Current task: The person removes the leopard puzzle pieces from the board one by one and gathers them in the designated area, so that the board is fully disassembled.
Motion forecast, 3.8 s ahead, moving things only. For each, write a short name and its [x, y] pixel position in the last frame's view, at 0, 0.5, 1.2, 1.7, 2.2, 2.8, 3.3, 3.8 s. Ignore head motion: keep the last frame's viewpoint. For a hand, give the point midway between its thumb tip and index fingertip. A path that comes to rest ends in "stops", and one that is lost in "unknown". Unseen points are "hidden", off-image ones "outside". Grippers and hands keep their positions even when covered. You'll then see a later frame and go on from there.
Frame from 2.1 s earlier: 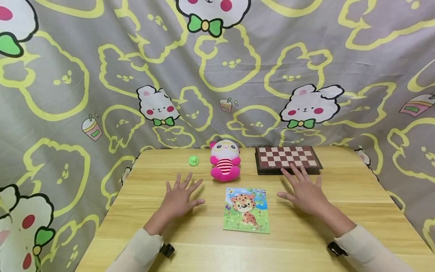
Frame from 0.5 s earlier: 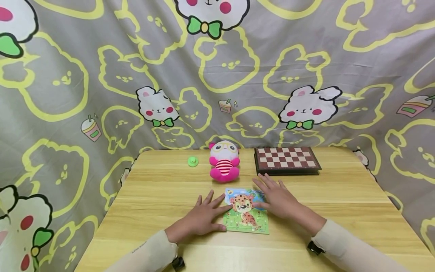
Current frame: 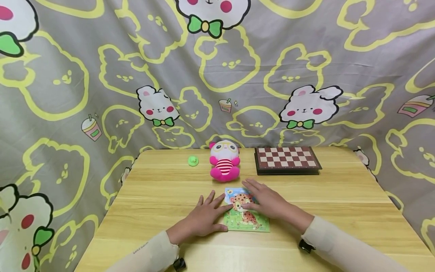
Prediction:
right hand: [243, 194] [237, 198] [231, 199] [232, 201] [231, 201] [232, 202] [231, 199] [231, 196]

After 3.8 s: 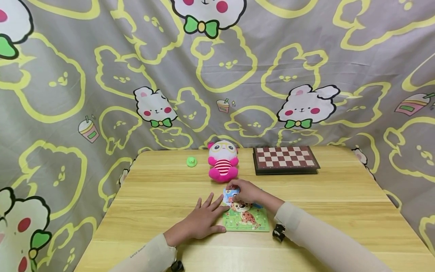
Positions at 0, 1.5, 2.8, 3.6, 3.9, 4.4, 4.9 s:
blue puzzle piece with leopard ear: [232, 193] [234, 194] [264, 191] [274, 188] stops
right hand: [230, 197] [234, 191] [263, 187] [273, 185] stops

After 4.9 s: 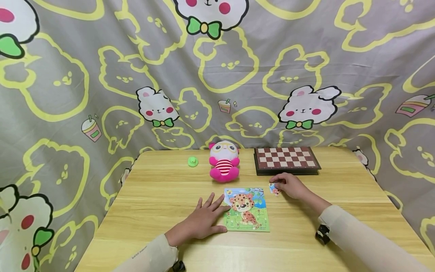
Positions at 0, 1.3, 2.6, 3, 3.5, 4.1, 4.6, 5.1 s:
right hand: [274, 184] [273, 183] [246, 193] [241, 199] [239, 200] stops

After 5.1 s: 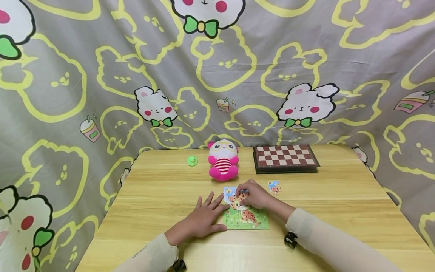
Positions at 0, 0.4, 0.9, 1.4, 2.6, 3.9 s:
puzzle piece with spotted leopard head: [242, 196] [241, 195] [241, 195] [242, 195] [242, 194] [261, 190]
right hand: [239, 201] [238, 201] [238, 200] [241, 196] [241, 192] [262, 186]

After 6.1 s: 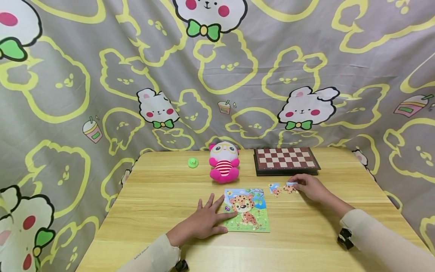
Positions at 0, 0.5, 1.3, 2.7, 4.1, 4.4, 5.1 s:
right hand: [292, 185] [292, 185] [291, 185] [272, 191] [251, 202] stops

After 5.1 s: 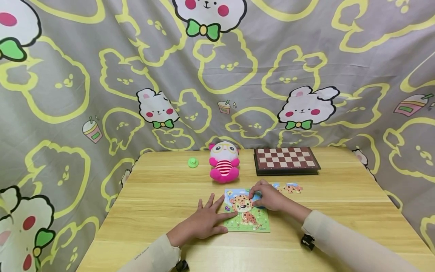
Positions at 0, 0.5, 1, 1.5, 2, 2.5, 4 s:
blue-green corner puzzle piece: [257, 196] [256, 195] [256, 195] [256, 195] [259, 194] [265, 193] [297, 190]
right hand: [252, 204] [252, 198] [252, 197] [253, 195] [256, 192] [263, 192] [295, 186]

